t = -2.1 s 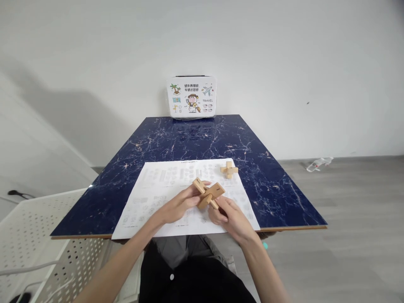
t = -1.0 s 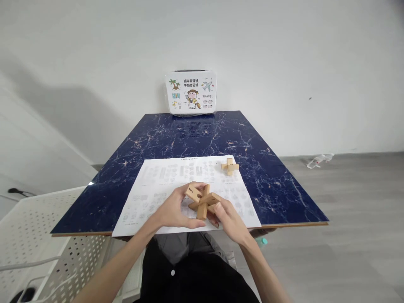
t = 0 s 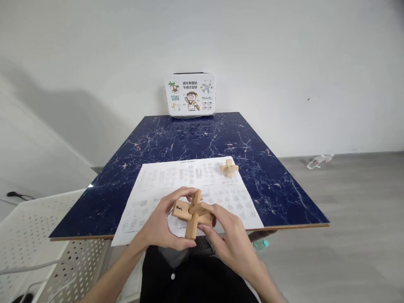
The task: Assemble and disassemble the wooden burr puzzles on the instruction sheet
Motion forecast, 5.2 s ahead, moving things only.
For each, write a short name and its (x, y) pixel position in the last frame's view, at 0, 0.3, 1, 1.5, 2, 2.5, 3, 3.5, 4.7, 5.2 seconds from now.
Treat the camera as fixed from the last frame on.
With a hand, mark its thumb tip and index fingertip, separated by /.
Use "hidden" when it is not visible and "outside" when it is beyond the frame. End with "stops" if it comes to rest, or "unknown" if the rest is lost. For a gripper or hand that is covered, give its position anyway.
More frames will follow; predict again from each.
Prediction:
brown slotted wooden puzzle slat: (184, 211) (185, 214) (220, 194) (235, 190) stops
brown notched wooden puzzle slat: (205, 214) (205, 217) (228, 195) (240, 193) stops
brown slotted wooden puzzle slat: (194, 215) (194, 217) (221, 196) (235, 188) stops
pale notched wooden puzzle block: (230, 168) (230, 168) (230, 168) (230, 168) (230, 168) (230, 168) (230, 168) (230, 168) (216, 161) (173, 203)
pale notched wooden puzzle block: (229, 166) (229, 166) (229, 166) (229, 166) (229, 166) (229, 166) (229, 166) (229, 166) (217, 159) (169, 207)
pale notched wooden puzzle block: (229, 170) (229, 170) (229, 170) (229, 170) (229, 170) (229, 170) (229, 170) (229, 170) (216, 165) (166, 204)
left hand: (197, 246)/(197, 191) (196, 247)/(196, 193) (180, 211)/(178, 188) (136, 203)/(138, 197) (135, 206)/(139, 200) (138, 203)/(141, 199) (137, 205)/(140, 200) (138, 206)/(141, 201) (135, 206)/(139, 201) (171, 223)/(168, 191)
right hand: (201, 224)/(196, 215) (200, 227)/(196, 217) (226, 198)/(228, 190) (235, 198)/(247, 187) (226, 222)/(242, 242) (212, 210)/(228, 223) (210, 211)/(225, 225) (211, 209)/(224, 224) (219, 162)/(219, 164) (172, 206)/(173, 207)

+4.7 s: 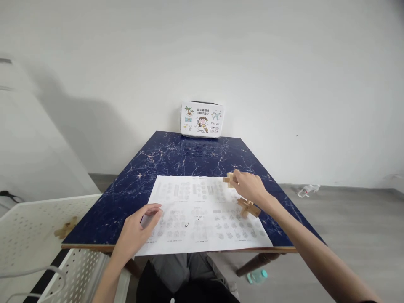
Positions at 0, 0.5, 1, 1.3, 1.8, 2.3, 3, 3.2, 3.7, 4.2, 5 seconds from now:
pale notched wooden puzzle block: (230, 179) (196, 214) (190, 218) (189, 216) (188, 218) (189, 222) (189, 214) (188, 218) (193, 210) (200, 203) (203, 202)
pale notched wooden puzzle block: (231, 178) (193, 218) (186, 218) (184, 218) (184, 221) (184, 224) (185, 218) (184, 221) (187, 216) (188, 215) (193, 215)
pale notched wooden puzzle block: (230, 183) (189, 214) (185, 215) (183, 213) (180, 212) (181, 213) (182, 210) (181, 212) (183, 214) (182, 216) (186, 216)
left hand: (161, 213)/(161, 209) (196, 232)/(193, 201) (191, 229)/(191, 207) (191, 224)/(191, 207) (183, 212)/(191, 210) (185, 213)/(193, 210) (186, 210)/(191, 207) (186, 207)/(192, 209) (185, 206)/(189, 205) (183, 205)/(189, 205) (184, 211)/(192, 207)
right hand: (234, 180)/(234, 182) (201, 215)/(200, 216) (196, 219)/(195, 219) (195, 219)/(191, 216) (192, 223)/(186, 217) (193, 227)/(187, 217) (186, 224)/(185, 210) (189, 223)/(186, 212) (197, 212)/(195, 208) (204, 200)/(208, 205) (193, 217)/(192, 220)

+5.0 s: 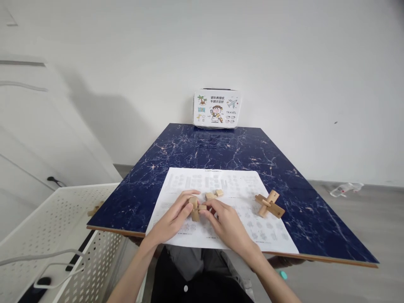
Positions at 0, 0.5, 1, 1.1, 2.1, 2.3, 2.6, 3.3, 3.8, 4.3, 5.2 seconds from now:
brown slotted wooden puzzle slat: (269, 204) (269, 204) (269, 204) (269, 204) (269, 204) (269, 204) (269, 204) (269, 204) (269, 204) (266, 200) (212, 216)
brown notched wooden puzzle slat: (275, 209) (275, 209) (275, 209) (275, 209) (275, 209) (275, 209) (275, 209) (275, 209) (275, 209) (272, 204) (221, 212)
brown slotted wooden puzzle slat: (268, 204) (268, 204) (268, 204) (268, 204) (268, 204) (268, 204) (268, 204) (268, 204) (268, 204) (266, 199) (217, 214)
pale notched wooden puzzle block: (214, 194) (214, 194) (213, 195) (212, 195) (204, 202) (199, 199) (184, 181) (176, 175) stops
pale notched wooden puzzle block: (203, 208) (207, 202) (212, 202) (212, 202) (202, 207) (198, 204) (183, 186) (174, 180) stops
pale notched wooden puzzle block: (194, 209) (193, 208) (190, 199) (194, 200) (200, 212) (197, 207) (182, 190) (172, 184) stops
left hand: (192, 203)/(202, 199) (191, 203)/(199, 204) (190, 199)/(192, 199) (190, 199)/(193, 193) (209, 214)/(209, 196) (204, 208)/(204, 192) (187, 190)/(187, 179) (170, 199)/(163, 179) (169, 198)/(162, 181) (166, 196)/(162, 181) (222, 235)/(220, 195)
right hand: (202, 210)/(202, 213) (215, 203)/(213, 208) (221, 204)/(217, 190) (220, 204)/(215, 193) (228, 219)/(222, 207) (229, 217)/(224, 209) (231, 217)/(225, 210) (230, 217)/(224, 212) (245, 218)/(238, 213) (275, 207)/(275, 214) (228, 208)/(227, 210)

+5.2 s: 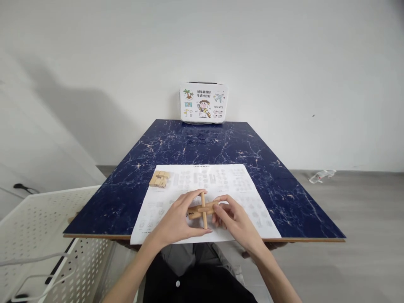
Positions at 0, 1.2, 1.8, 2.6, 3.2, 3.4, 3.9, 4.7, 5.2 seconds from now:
brown slotted wooden puzzle slat: (198, 213) (200, 214) (162, 198) (158, 195) stops
brown notched wooden puzzle slat: (208, 208) (200, 200) (204, 196) (192, 213) (186, 212) (185, 214) (186, 220) (162, 204) (164, 204)
brown slotted wooden puzzle slat: (204, 210) (206, 199) (210, 199) (198, 215) (193, 213) (192, 215) (197, 223) (211, 212) (168, 218)
left hand: (209, 231)/(206, 192) (207, 221)/(210, 216) (165, 199)/(169, 194) (204, 245)/(205, 194) (182, 208)/(188, 199) (178, 206)/(185, 195) (180, 213)/(186, 207) (150, 204)/(153, 205) (152, 204)/(146, 206)
right hand: (214, 204)/(213, 205) (215, 203)/(215, 206) (220, 202)/(219, 203) (206, 214)/(206, 214) (197, 212)/(196, 210) (202, 209)/(193, 207) (199, 215)/(191, 211) (206, 204)/(201, 202) (164, 217)/(165, 218)

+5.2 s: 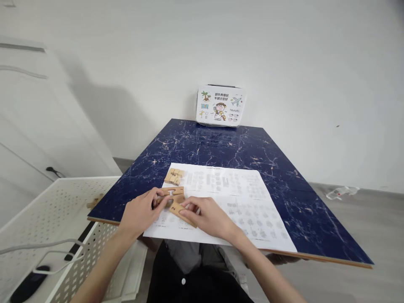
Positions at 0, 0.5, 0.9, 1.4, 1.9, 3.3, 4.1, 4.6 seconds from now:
brown slotted wooden puzzle slat: (182, 213) (177, 212) (170, 208) (169, 205) (168, 203) (174, 200) stops
pale notched wooden puzzle block: (176, 172) (176, 172) (176, 172) (176, 172) (176, 172) (182, 167) (232, 197) (239, 208)
pale notched wooden puzzle block: (174, 177) (174, 177) (174, 177) (174, 177) (174, 177) (182, 172) (235, 204) (242, 208)
pale notched wooden puzzle block: (172, 181) (172, 181) (172, 181) (172, 181) (172, 181) (178, 176) (225, 208) (225, 207)
left hand: (167, 197)/(161, 198) (171, 210)/(169, 203) (168, 210)/(165, 204) (165, 209)/(156, 192) (162, 205)/(157, 190) (181, 172)/(174, 159) (230, 207)/(229, 187) (230, 223)/(231, 194)
right hand: (180, 211)/(180, 213) (192, 214)/(186, 208) (243, 209)/(240, 207) (243, 211)/(240, 211) (243, 211)/(240, 211) (246, 208)/(240, 209) (246, 207)/(240, 207) (246, 208)/(244, 199)

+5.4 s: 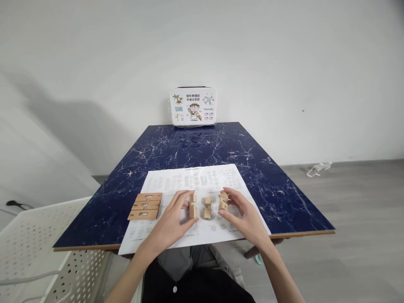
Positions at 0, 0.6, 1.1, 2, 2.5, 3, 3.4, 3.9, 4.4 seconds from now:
pale notched wooden puzzle block: (223, 203) (224, 200) (226, 200) (197, 209) (197, 210) (197, 208) (185, 201) (182, 204) (185, 205)
pale notched wooden puzzle block: (193, 206) (200, 202) (192, 200) (192, 207) (193, 208) (194, 209) (193, 202) (189, 206) (191, 209)
left hand: (195, 216)/(196, 193) (187, 199)/(199, 191) (181, 196)/(195, 194) (191, 203)/(200, 195) (192, 204)/(205, 207) (201, 209)/(210, 209) (189, 202)/(196, 199) (185, 203)/(193, 209) (187, 204)/(193, 211)
right hand: (220, 210)/(223, 190) (220, 208)/(224, 189) (219, 208)/(225, 188) (197, 217)/(190, 195) (196, 218)/(191, 193) (198, 219)/(193, 193) (218, 212)/(219, 195) (207, 217)/(207, 194) (206, 220)/(209, 195)

